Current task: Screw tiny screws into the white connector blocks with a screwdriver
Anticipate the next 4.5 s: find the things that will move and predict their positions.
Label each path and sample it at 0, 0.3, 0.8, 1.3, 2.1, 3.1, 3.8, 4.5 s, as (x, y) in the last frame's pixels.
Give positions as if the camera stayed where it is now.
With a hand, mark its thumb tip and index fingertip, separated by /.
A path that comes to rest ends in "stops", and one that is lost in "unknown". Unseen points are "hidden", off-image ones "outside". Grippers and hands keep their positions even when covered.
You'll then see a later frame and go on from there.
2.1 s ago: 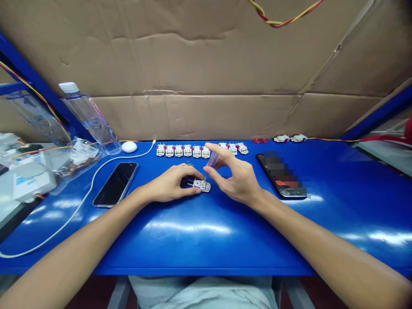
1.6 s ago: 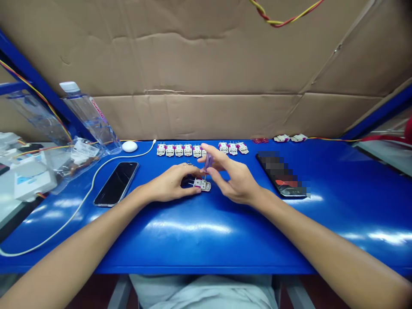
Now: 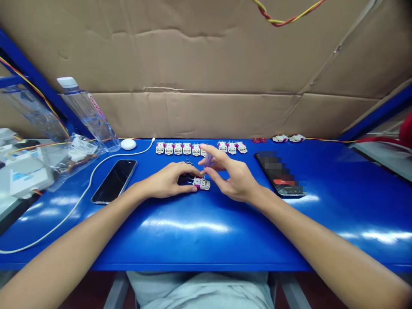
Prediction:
small screwdriver with translucent purple handle: (208, 161) (207, 163) (209, 164) (210, 161) (213, 159) (225, 158) stops
white and magenta connector block: (202, 184) (201, 183) (201, 184) (201, 184) (202, 184) (206, 183) (214, 161) (214, 155)
left hand: (199, 190)/(202, 180) (199, 190)/(203, 181) (199, 190)/(203, 180) (200, 190)/(203, 181) (199, 189)/(204, 181) (200, 183)/(208, 182) (189, 170)/(191, 169) (188, 170)/(190, 168)
right hand: (207, 171)/(198, 146) (206, 172)/(196, 146) (204, 174)/(198, 150) (208, 168)/(202, 145) (205, 165)/(206, 148) (217, 165)/(214, 165) (215, 166)/(215, 158) (217, 160)/(217, 157)

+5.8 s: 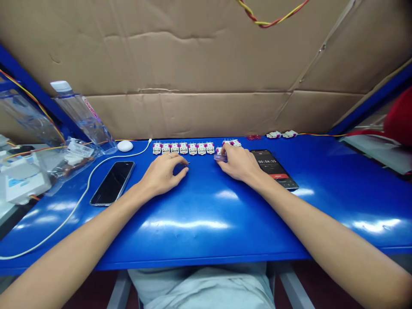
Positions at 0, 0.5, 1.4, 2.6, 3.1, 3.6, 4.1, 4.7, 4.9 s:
small screwdriver with translucent purple handle: (220, 158) (216, 165) (216, 154) (207, 156) (209, 157) (207, 158) (205, 157) (203, 155) (200, 156)
white and magenta connector block: (219, 152) (210, 176) (197, 182) stops
left hand: (186, 169)/(187, 167) (183, 168)/(185, 164) (192, 188)/(192, 181) (190, 175)/(185, 176) (189, 170)/(189, 166) (188, 170)/(186, 173) (195, 176)/(191, 181) (198, 177)/(194, 180) (199, 180)/(195, 183)
right hand: (219, 159)/(221, 155) (207, 167)/(216, 165) (205, 160)/(207, 158) (206, 160)/(205, 154) (207, 161)/(208, 153) (207, 163)/(204, 146) (202, 166)/(203, 141) (203, 164)/(202, 137) (200, 167)/(198, 140)

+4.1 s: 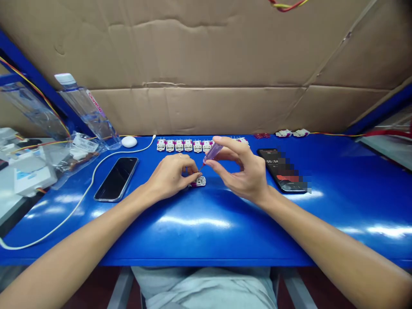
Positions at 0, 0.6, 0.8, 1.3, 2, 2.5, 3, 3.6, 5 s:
small screwdriver with translucent purple handle: (212, 154) (209, 152) (206, 154) stops
left hand: (199, 174)/(195, 179) (202, 175)/(199, 178) (203, 178)/(199, 181) (205, 180)/(198, 182) (203, 176)/(197, 181) (204, 177)/(197, 181) (200, 178)/(197, 181) (202, 175)/(197, 179) (202, 188)/(198, 181)
right hand: (208, 164)/(210, 138) (209, 162)/(209, 133) (206, 165)/(204, 137) (205, 168)/(200, 138) stops

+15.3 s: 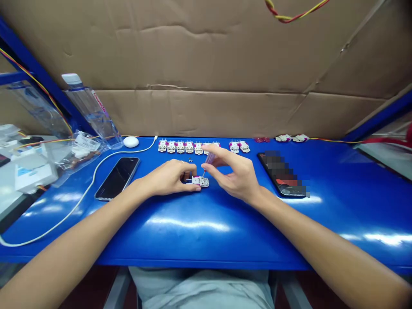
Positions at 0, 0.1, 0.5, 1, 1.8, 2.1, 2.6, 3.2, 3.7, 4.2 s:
right hand: (205, 167)/(197, 148) (205, 167)/(197, 148) (203, 165)/(200, 148) (205, 164)/(201, 160) (204, 166)/(199, 163) (207, 164)/(204, 160) (209, 166)/(205, 160) (206, 169)/(212, 150) (203, 172)/(203, 145) (203, 174)/(199, 150)

